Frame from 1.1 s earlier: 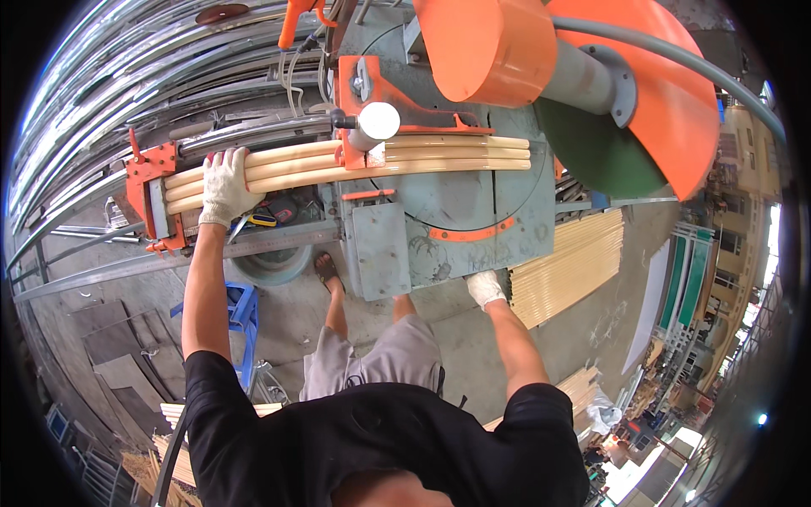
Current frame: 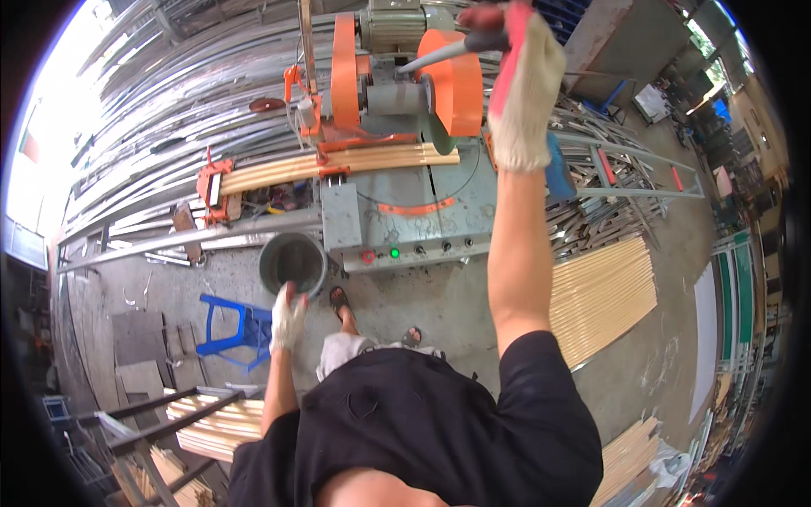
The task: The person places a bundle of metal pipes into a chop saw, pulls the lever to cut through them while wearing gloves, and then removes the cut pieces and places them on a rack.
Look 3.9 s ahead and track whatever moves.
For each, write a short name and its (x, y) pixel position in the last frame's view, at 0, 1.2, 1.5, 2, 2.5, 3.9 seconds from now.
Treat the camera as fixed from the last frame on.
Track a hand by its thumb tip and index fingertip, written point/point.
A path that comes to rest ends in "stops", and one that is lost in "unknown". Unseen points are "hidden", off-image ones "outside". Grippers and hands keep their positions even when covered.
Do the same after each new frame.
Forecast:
orange chop saw head with lever: (424, 91) (426, 122) stops
left hand: (305, 301)/(291, 285) (502, 250)/(515, 233) (505, 255)/(515, 238) (503, 265)/(512, 246) (497, 272)/(510, 252) (481, 302)/(497, 269)
right hand: outside/(496, 12) (500, 231)/(491, 214) (518, 244)/(506, 219) (512, 255)/(503, 227) (510, 260)/(496, 234) (487, 287)/(483, 264)

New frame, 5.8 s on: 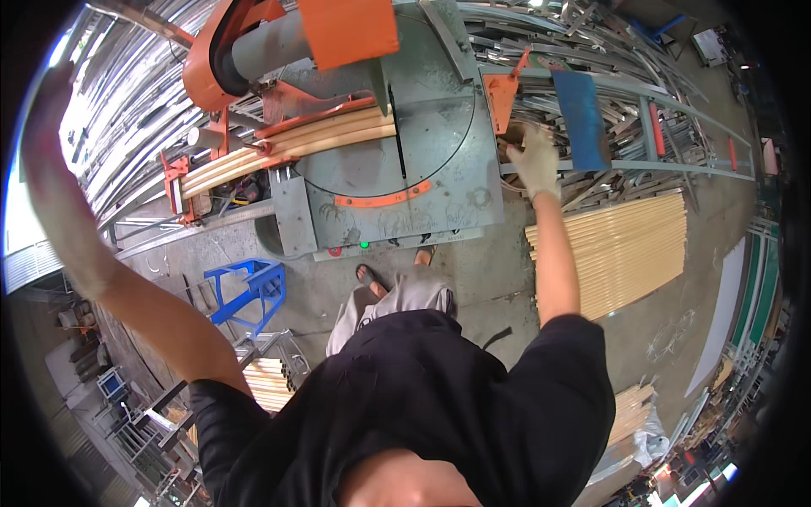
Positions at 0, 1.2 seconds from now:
right hand: (513, 150)/(522, 135) (391, 276)/(413, 268)

